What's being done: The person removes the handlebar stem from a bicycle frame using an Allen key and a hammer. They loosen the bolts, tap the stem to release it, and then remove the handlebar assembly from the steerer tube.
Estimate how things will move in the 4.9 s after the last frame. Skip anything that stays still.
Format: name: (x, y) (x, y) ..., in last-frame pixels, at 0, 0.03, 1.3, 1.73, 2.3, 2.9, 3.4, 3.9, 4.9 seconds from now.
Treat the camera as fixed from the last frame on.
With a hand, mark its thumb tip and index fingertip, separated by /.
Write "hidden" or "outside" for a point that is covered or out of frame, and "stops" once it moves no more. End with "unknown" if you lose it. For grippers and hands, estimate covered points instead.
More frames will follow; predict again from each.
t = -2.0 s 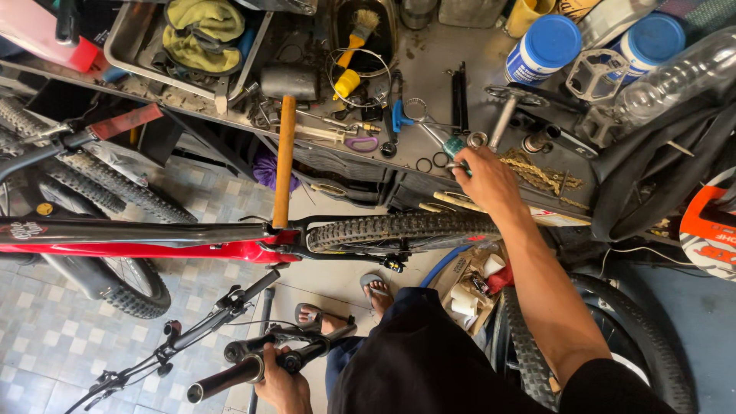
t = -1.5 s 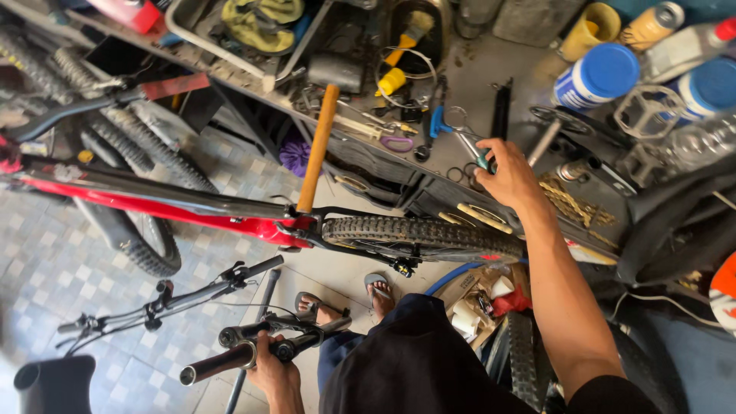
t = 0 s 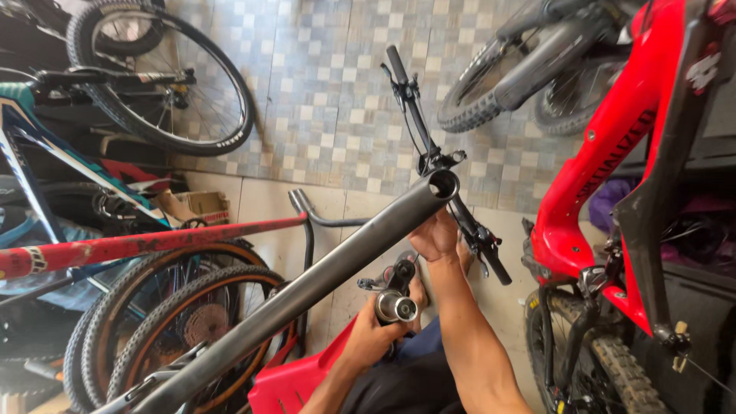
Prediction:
black suspension fork: (396, 292) (394, 289) (383, 268) (381, 267) (381, 267) (382, 268) (382, 270) (383, 269) (392, 278)
left hand: (409, 324)/(400, 306) (408, 320)/(399, 304) (401, 287)/(388, 271) (400, 284)/(389, 274) (399, 286)/(387, 275) (399, 288)/(388, 276) (399, 290)/(388, 275) (398, 290)/(387, 273) (402, 303)/(394, 283)
right hand: (442, 203)/(425, 191) (440, 201)/(424, 190) (416, 185)/(399, 181) (418, 180)/(405, 176) (426, 196)/(418, 183) (426, 189)/(415, 179) (418, 174)/(405, 178) (428, 190)/(417, 181) (492, 220)/(479, 217)

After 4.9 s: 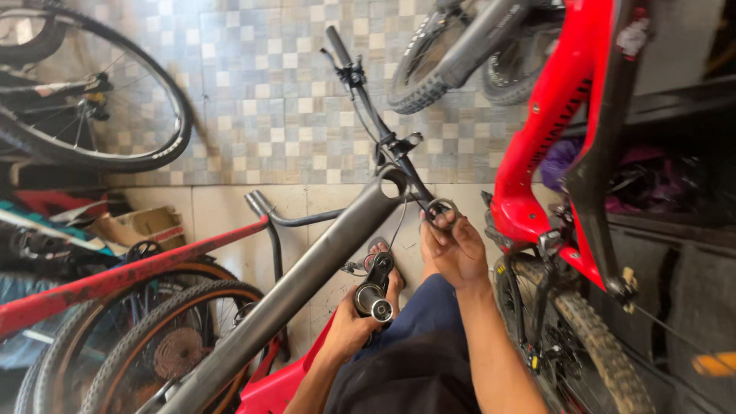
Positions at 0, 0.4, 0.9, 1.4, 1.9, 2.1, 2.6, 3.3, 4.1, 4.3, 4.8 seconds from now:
black suspension fork: (371, 292) (422, 306) (495, 354) (515, 355) (504, 352) (487, 345) (497, 316) (547, 304) (498, 298) (483, 273) (442, 240)
metal headset bearing ring: (442, 214) (581, 312) outside outside outside hidden hidden hidden hidden hidden hidden
black handlebar with stem and brake levers: (393, 151) (393, 151) (393, 151) (393, 151) (393, 151) (393, 151) (393, 151) (393, 151) (393, 151) (393, 151) (432, 117)
left hand: (385, 318)/(375, 296) (434, 334)/(427, 313) (505, 378)/(498, 368) (527, 371)/(525, 361) (520, 367)/(514, 356) (505, 358)/(502, 344) (515, 331)/(508, 321) (564, 316)/(554, 304) (525, 310)/(514, 303) (507, 289)/(489, 269) (419, 230)/(443, 227)
right hand: (463, 224)/(450, 221) (617, 339)/(598, 331) outside outside outside outside outside outside unknown

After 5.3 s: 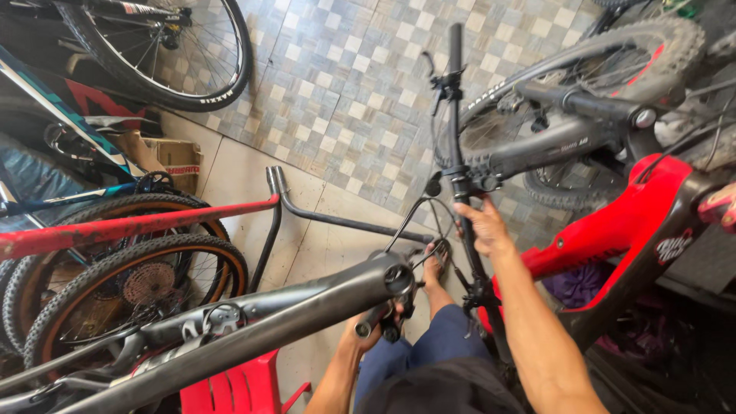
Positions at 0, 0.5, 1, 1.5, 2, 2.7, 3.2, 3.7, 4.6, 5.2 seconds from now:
black suspension fork: (379, 319) (390, 243) (397, 251) (398, 269) (396, 263) (396, 260) (401, 261) (409, 267) (384, 265) (401, 269)
black handlebar with stem and brake levers: (463, 184) (527, 227) (498, 274) (448, 301) (448, 294) (445, 288) (442, 278) (445, 280) (452, 278) (453, 267)
left hand: (389, 304)/(395, 296) (404, 268)/(413, 264) (407, 275)/(420, 277) (393, 284)/(408, 282) (402, 291)/(414, 283) (387, 264)/(413, 276) (390, 265)/(411, 276) (401, 255)/(424, 279) (383, 276)/(415, 288) (391, 268)/(416, 279)
right hand: (456, 208)/(466, 193) (503, 256)/(524, 234) (485, 314)/(518, 248) (451, 350)/(443, 297) (450, 349)/(441, 293) (452, 349)/(438, 295) (458, 340)/(431, 285) (463, 341)/(435, 300) (452, 347)/(439, 304) (453, 344)/(450, 298)

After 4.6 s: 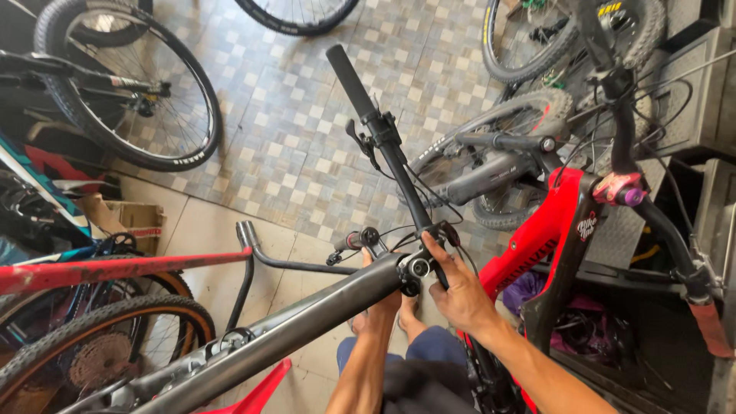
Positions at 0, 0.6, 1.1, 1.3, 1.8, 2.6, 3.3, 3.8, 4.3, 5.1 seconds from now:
black suspension fork: (370, 244) (386, 244) (407, 250) (411, 250) (419, 264) (420, 267) (410, 264) (410, 272) (412, 276) (412, 288)
black handlebar with stem and brake levers: (431, 241) (431, 235) (442, 225) stops
blue T-handle Allen key: hidden hidden outside outside outside outside (476, 334) (473, 342) (460, 329) (458, 325)
left hand: (370, 254)/(399, 261) (377, 245)/(400, 252) (397, 224)/(408, 227) (405, 216)/(415, 218) (424, 225)/(432, 227) (391, 229)/(399, 229) (397, 229)/(404, 228) (400, 242)/(407, 240) (398, 245)/(408, 245) (398, 256)/(409, 254)
right hand: (440, 286)/(427, 235) (441, 282)/(434, 230) outside outside outside unknown

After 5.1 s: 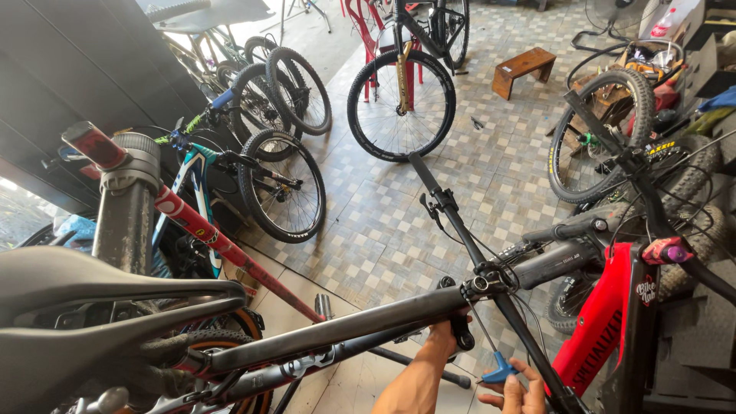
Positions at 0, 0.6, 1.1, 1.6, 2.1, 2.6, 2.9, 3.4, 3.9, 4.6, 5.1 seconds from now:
blue T-handle Allen key: (499, 369) (501, 366) (495, 368) (498, 372) (491, 365) (492, 375) (498, 373) (505, 383) outside outside outside
left hand: (451, 295)/(462, 296) (450, 298)/(458, 298) (449, 297)/(456, 297) (449, 297)/(456, 296) (439, 292)/(446, 294) (438, 292)/(444, 295) (439, 293)/(445, 295) (440, 297)/(446, 299) (448, 342)/(452, 348) outside outside
right hand: (506, 374)/(519, 358) (494, 371)/(507, 355) (504, 368)/(510, 355) (495, 373)/(527, 364) (484, 370)/(494, 354) (479, 362)/(479, 344) (476, 368)/(470, 348) (484, 371)/(473, 360) outside outside outside

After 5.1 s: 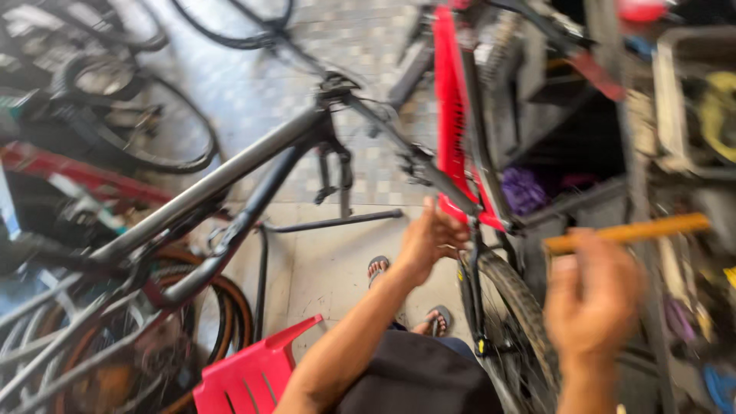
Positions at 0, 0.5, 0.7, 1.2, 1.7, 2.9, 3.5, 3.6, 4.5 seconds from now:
black suspension fork: (336, 167) (336, 167) (336, 167) (336, 167) (252, 100) (117, 64) (120, 80) (22, 47) (22, 47)
black handlebar with stem and brake levers: (337, 90) (337, 90) (337, 90) (337, 90) (226, 27) outside (19, 17) outside outside
dark gray bicycle frame with saddle: (190, 207) (190, 207) (188, 228) (146, 194) (95, 161) outside outside outside outside
red bike repair stand with black legs: (92, 181) (92, 181) (92, 181) (92, 181) outside (139, 141) outside stops
left hand: (431, 202)/(456, 227) (24, 338)/(74, 313) (48, 299)/(27, 315) (91, 245)/(80, 254) (64, 212)/(56, 219) (89, 177)/(71, 181) (73, 244)/(34, 261) (56, 283)/(43, 285) (136, 252)/(74, 268)
right hand: (564, 279)/(581, 257) (288, 181)/(282, 142) (254, 189)/(233, 151) (229, 155)/(212, 145) (206, 120)/(186, 115) (191, 95)/(165, 90) (195, 118)/(167, 88) (190, 130)/(165, 107) (225, 150)/(250, 157)

